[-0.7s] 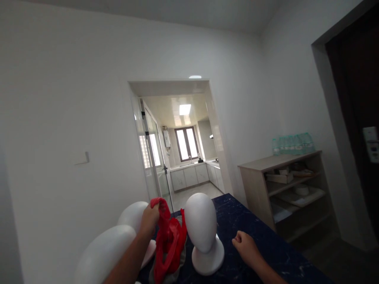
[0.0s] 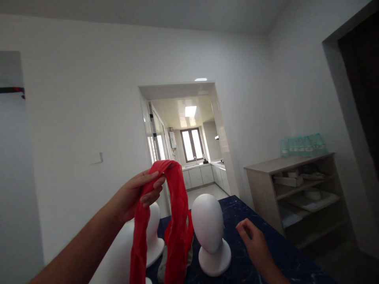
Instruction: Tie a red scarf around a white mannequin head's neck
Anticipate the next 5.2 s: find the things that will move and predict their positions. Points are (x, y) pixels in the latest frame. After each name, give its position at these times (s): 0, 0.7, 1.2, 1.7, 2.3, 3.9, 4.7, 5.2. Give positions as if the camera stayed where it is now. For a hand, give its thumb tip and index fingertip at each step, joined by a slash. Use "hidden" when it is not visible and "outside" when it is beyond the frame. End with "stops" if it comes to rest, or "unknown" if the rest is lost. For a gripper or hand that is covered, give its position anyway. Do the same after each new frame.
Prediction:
coral red scarf: (173, 180) (192, 211) (206, 231) (193, 240) (220, 209) (239, 254) (207, 261) (210, 265)
left hand: (161, 173)/(158, 185) (142, 229)/(148, 230) (210, 246)/(210, 222) (207, 208)/(210, 213) (182, 185)/(174, 194) (198, 243)/(195, 254) (209, 264)/(214, 263) (215, 266)/(215, 266)
right hand: (236, 226)/(237, 232) (224, 198)/(225, 207) (206, 237)/(202, 235) outside/(192, 269) (233, 226)/(221, 222) (227, 226)/(227, 231) (215, 250)/(215, 255) (210, 252)/(215, 250)

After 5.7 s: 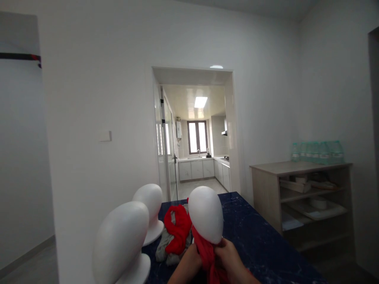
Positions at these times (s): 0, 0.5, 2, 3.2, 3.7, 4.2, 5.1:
coral red scarf: (207, 255) (207, 254) (207, 247) (206, 243) (206, 240) (214, 241) (211, 236)
white mannequin head: (206, 219) (206, 219) (206, 219) (207, 212) (209, 212) stops
left hand: (216, 254)/(215, 254) (215, 256)/(217, 248) (209, 250)/(210, 238) (201, 269)/(199, 241) (207, 248)/(199, 228) (216, 249)/(197, 223) (216, 252)/(202, 222)
right hand: (208, 250)/(209, 244) (210, 248)/(207, 243) (211, 259)/(205, 243) (211, 263)/(209, 248) unknown

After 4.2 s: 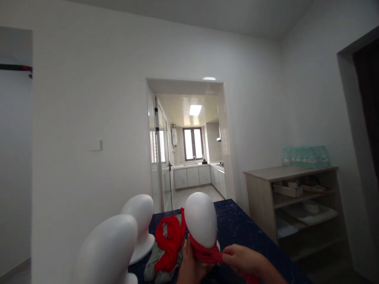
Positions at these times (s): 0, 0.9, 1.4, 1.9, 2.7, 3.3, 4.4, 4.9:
coral red scarf: (207, 255) (204, 249) hidden hidden (229, 209) (233, 208) stops
white mannequin head: (201, 223) (205, 224) hidden hidden (228, 194) stops
bright red scarf: (171, 241) (171, 241) (171, 241) (171, 241) (171, 241) (171, 241) (173, 235) (186, 258)
left hand: (209, 263)/(190, 236) (209, 267)/(195, 234) (205, 274)/(203, 239) (218, 282)/(218, 263) (221, 279)/(219, 265) (221, 280)/(219, 263) (162, 247)/(166, 247) (206, 271)/(210, 263)

